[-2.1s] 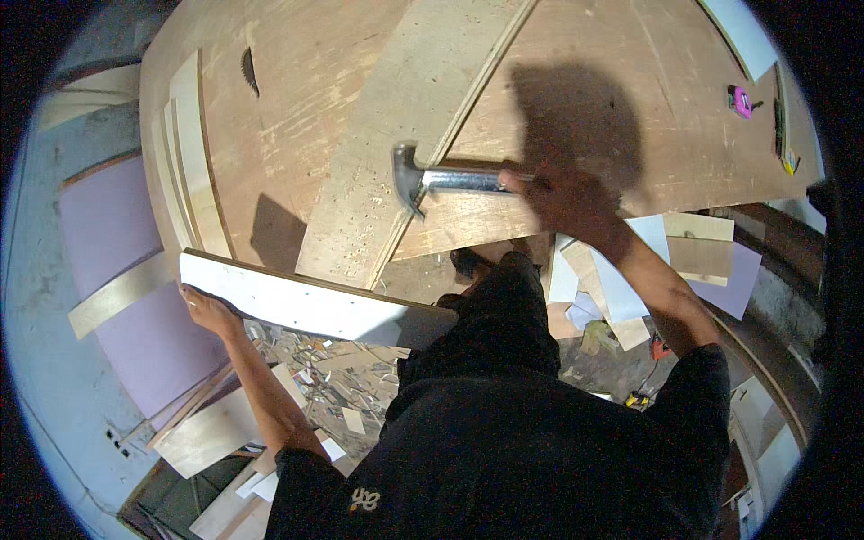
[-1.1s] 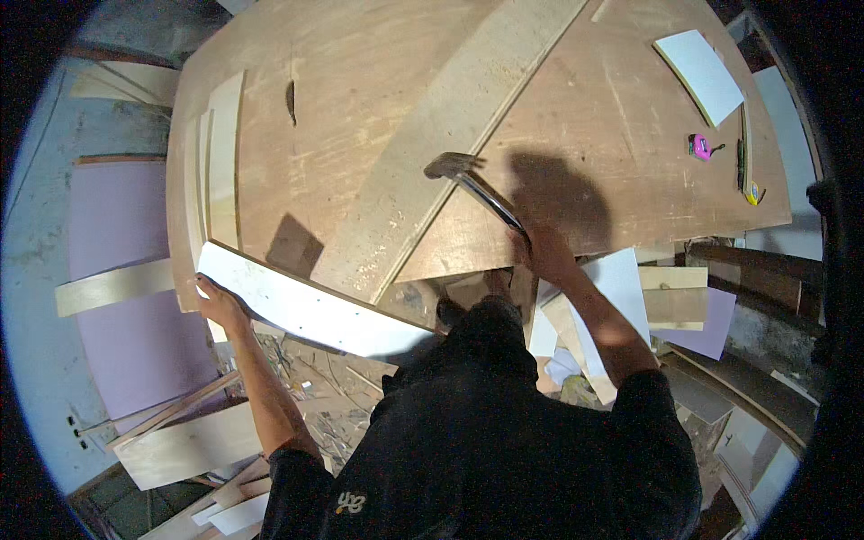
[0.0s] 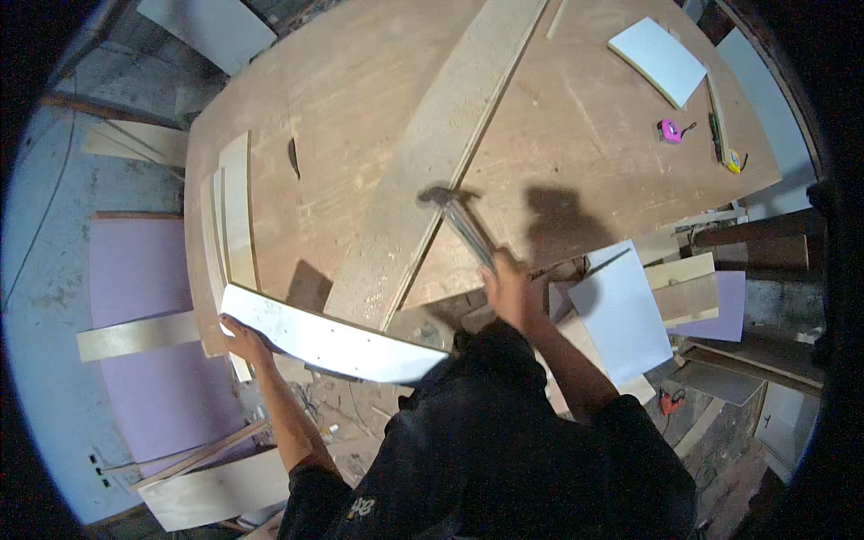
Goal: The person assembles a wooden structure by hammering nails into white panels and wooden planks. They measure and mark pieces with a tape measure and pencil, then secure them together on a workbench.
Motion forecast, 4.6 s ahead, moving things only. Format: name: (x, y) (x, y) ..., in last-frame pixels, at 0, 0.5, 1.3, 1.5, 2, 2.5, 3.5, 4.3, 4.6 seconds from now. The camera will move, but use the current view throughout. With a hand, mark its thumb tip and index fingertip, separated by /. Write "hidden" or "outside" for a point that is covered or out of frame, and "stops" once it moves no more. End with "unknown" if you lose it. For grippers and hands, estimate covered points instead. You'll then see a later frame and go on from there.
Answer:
steel claw hammer: (467, 229) (453, 243) (531, 182) (671, 257) (550, 293) (382, 170) (386, 88) (358, 90) (363, 106)
T-shaped white and plywood saw fence: (412, 189) (416, 180) (386, 223) (410, 209) (334, 229) (351, 182) stops
left hand: (222, 316)/(232, 311) (225, 322)/(232, 315) (510, 377)/(513, 346) (552, 357)/(576, 333) (297, 383)/(269, 360) (249, 362)/(237, 360) (243, 386)/(243, 399) stops
right hand: (485, 265)/(496, 256) (470, 276)/(481, 269) (540, 216)/(536, 223) (656, 286)/(650, 290) (542, 335)/(546, 317) (397, 203)/(397, 168) (384, 114)/(392, 106) (364, 116)/(370, 107) (367, 124)/(374, 115)

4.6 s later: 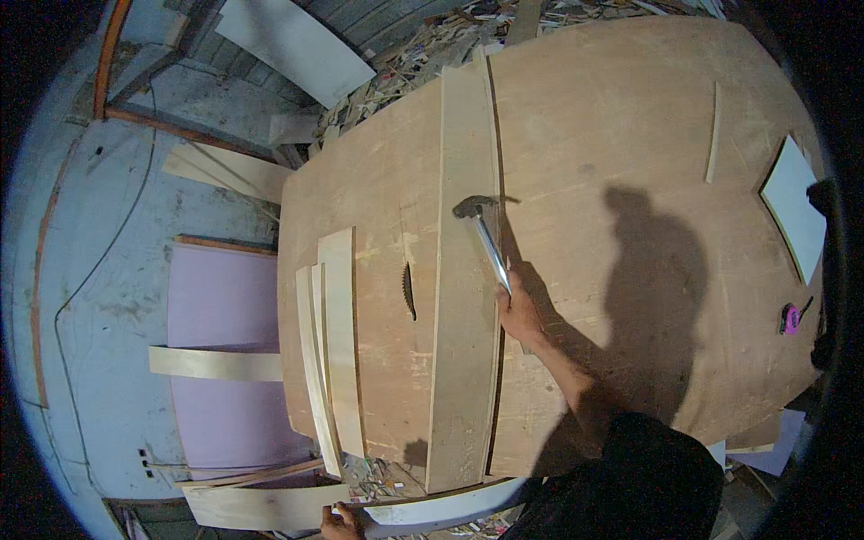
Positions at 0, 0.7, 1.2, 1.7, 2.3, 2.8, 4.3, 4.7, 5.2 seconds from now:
steel claw hammer: (491, 250) (478, 221) (469, 192) (480, 188) (471, 182) (459, 296) (531, 457) (725, 475) (728, 362)
T-shaped white and plywood saw fence: (466, 304) (462, 300) (461, 298) (455, 302) (448, 301) (446, 352) (426, 510) (513, 406) (516, 401)
left hand: (334, 501)/(333, 509) (336, 502)/(333, 509) (335, 506)/(335, 512) (342, 505)/(337, 508) (343, 511)/(335, 514) (347, 510)/(341, 515) outside/(374, 526) (632, 476)/(641, 458) (474, 494)/(463, 487)
right hand: (495, 279)/(503, 261) (493, 249)/(501, 237) (478, 226)/(485, 217) (469, 225)/(478, 217) (490, 230)/(490, 191) (494, 339)/(482, 292) (547, 475)/(554, 473) (704, 486)/(697, 488) (730, 395)/(742, 379)

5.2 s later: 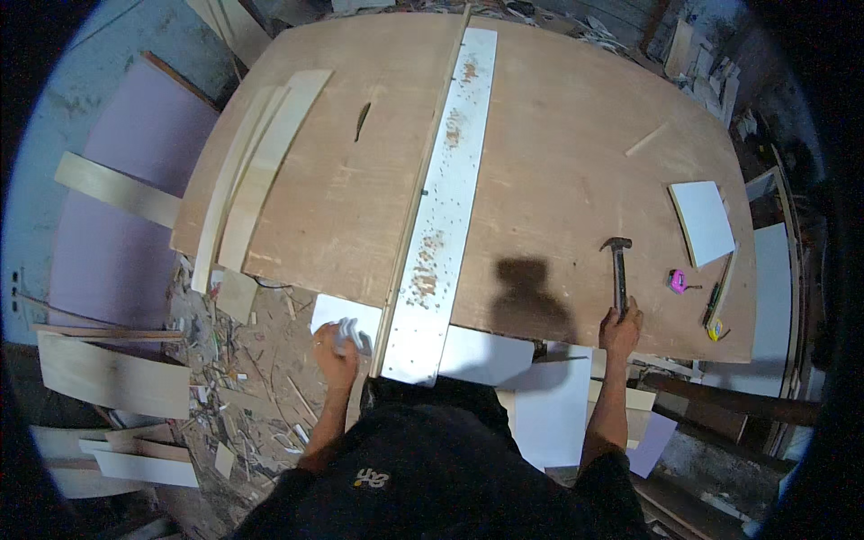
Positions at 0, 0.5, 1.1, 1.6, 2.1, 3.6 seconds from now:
T-shaped white and plywood saw fence: (440, 209) (438, 212) (430, 202) (412, 197) (399, 190) (373, 201)
pink tape measure: (676, 281) (676, 281) (676, 281) (676, 281) (676, 281) (275, 304)
left hand: (352, 338)/(342, 325) (333, 298)/(335, 308) (327, 290)/(323, 302) (305, 292)/(309, 296) (349, 307)/(323, 282) (251, 303)/(256, 299)
right hand: (618, 313)/(630, 306) (529, 363)/(523, 365) (521, 355)/(518, 360) (506, 348)/(509, 352) (669, 288)/(680, 296) (381, 288)/(384, 276)

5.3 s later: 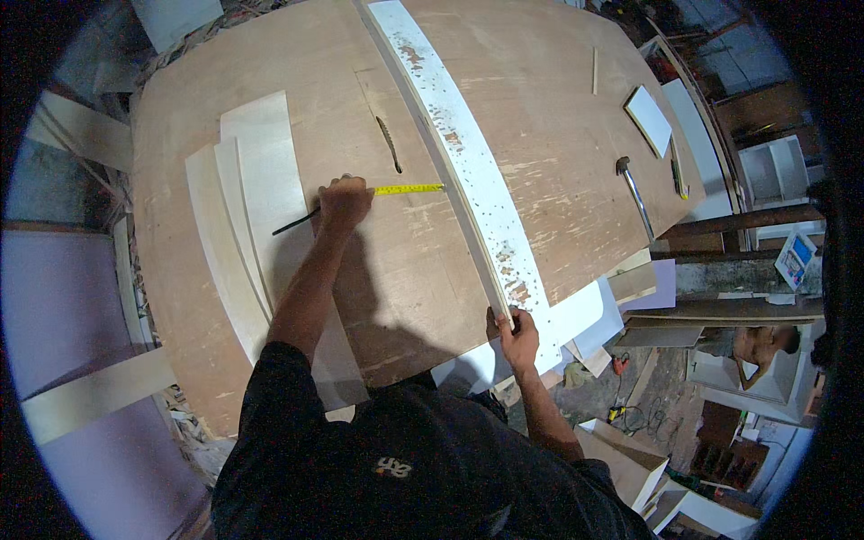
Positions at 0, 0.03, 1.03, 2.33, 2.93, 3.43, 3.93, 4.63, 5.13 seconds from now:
left hand: (369, 190)/(354, 192) (366, 189)/(352, 192) (358, 181)/(350, 181) (361, 180)/(350, 184) (362, 181)/(351, 186) (355, 183)/(346, 186) stops
right hand: (501, 315)/(508, 315) (501, 315)/(508, 315) (499, 313)/(508, 309) (485, 292)/(495, 265) (484, 291)/(495, 264) (483, 294)/(492, 267) (480, 297)/(489, 272) (483, 306)/(493, 276) (489, 311)/(496, 280)

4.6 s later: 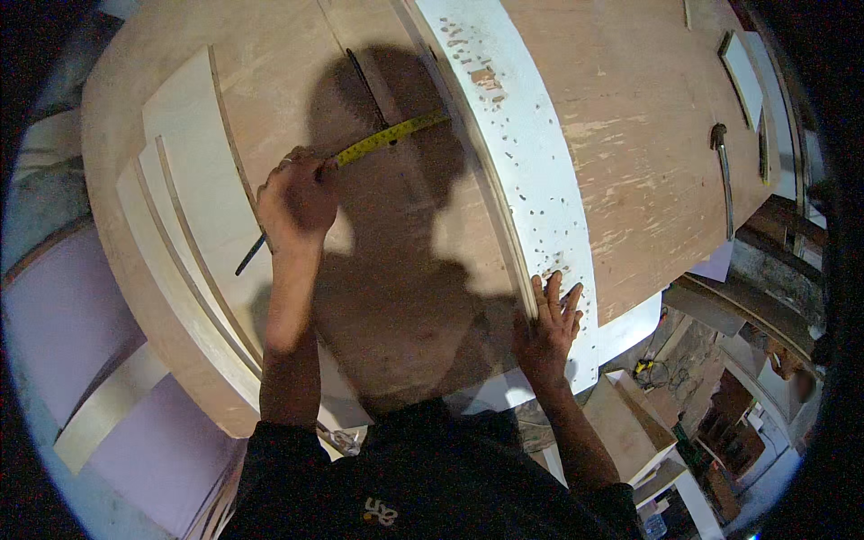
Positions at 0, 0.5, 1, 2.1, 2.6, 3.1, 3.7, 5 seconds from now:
T-shaped white and plywood saw fence: (524, 155) (523, 159) (523, 160) (519, 178) (520, 195) (520, 185) (501, 184) (562, 230)
pink tape measure: (316, 173) (315, 173) (315, 174) (308, 187) (353, 289) (359, 311) (359, 311) (482, 362)
left hand: (326, 162)/(324, 155) (325, 163)/(319, 164) (326, 170)/(320, 167) (324, 184)/(320, 173) (361, 274)/(330, 240) (513, 282)/(467, 250) (489, 277)/(466, 254) (476, 339)/(464, 317)
right hand: (516, 316)/(535, 279) (523, 321)/(539, 282) (525, 324)/(539, 290) (500, 313)/(522, 272) (486, 308)/(513, 260) (558, 307)/(570, 274) (651, 304)/(628, 278) (540, 367)/(536, 351)

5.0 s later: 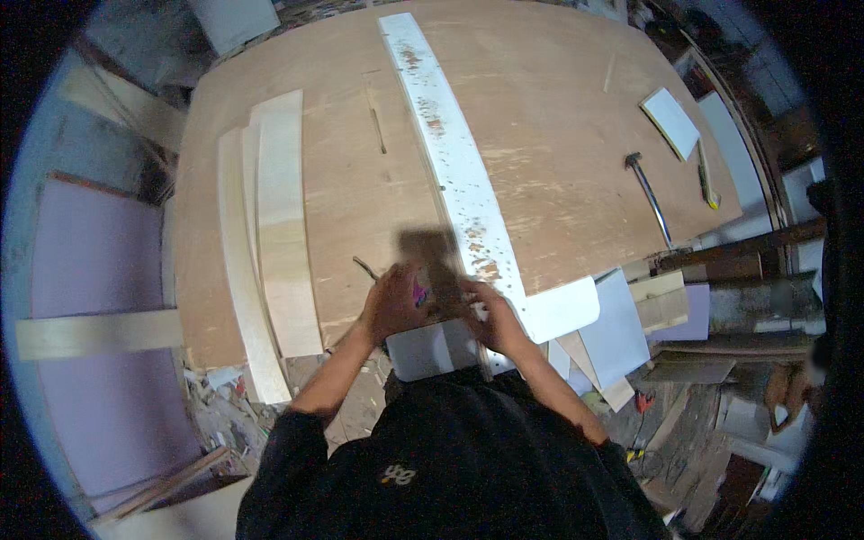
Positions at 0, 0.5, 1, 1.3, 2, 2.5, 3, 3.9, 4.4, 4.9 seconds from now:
T-shaped white and plywood saw fence: (464, 182) (464, 187) (452, 167) (448, 159) (450, 164) (454, 168) (451, 166) (467, 201) (473, 204) (466, 207)
pink tape measure: (419, 293) (325, 323) (263, 212) (296, 184) (343, 161) stops
left hand: (420, 293)/(411, 270) (330, 324)/(330, 314) (274, 204)/(266, 209) (307, 182)/(304, 184) (353, 162)/(351, 164) (352, 162)/(350, 163) (354, 161)/(352, 164) (353, 161)/(350, 163) (353, 161)/(351, 163) (345, 161)/(341, 164)
right hand: (470, 311)/(464, 291) (472, 289)/(470, 290) (450, 263)/(462, 232) (449, 257)/(460, 235) (448, 269)/(460, 239) (454, 271)/(463, 241) (451, 265)/(462, 236) (595, 314)/(601, 329) (598, 317)/(599, 329) (580, 326)/(592, 321)

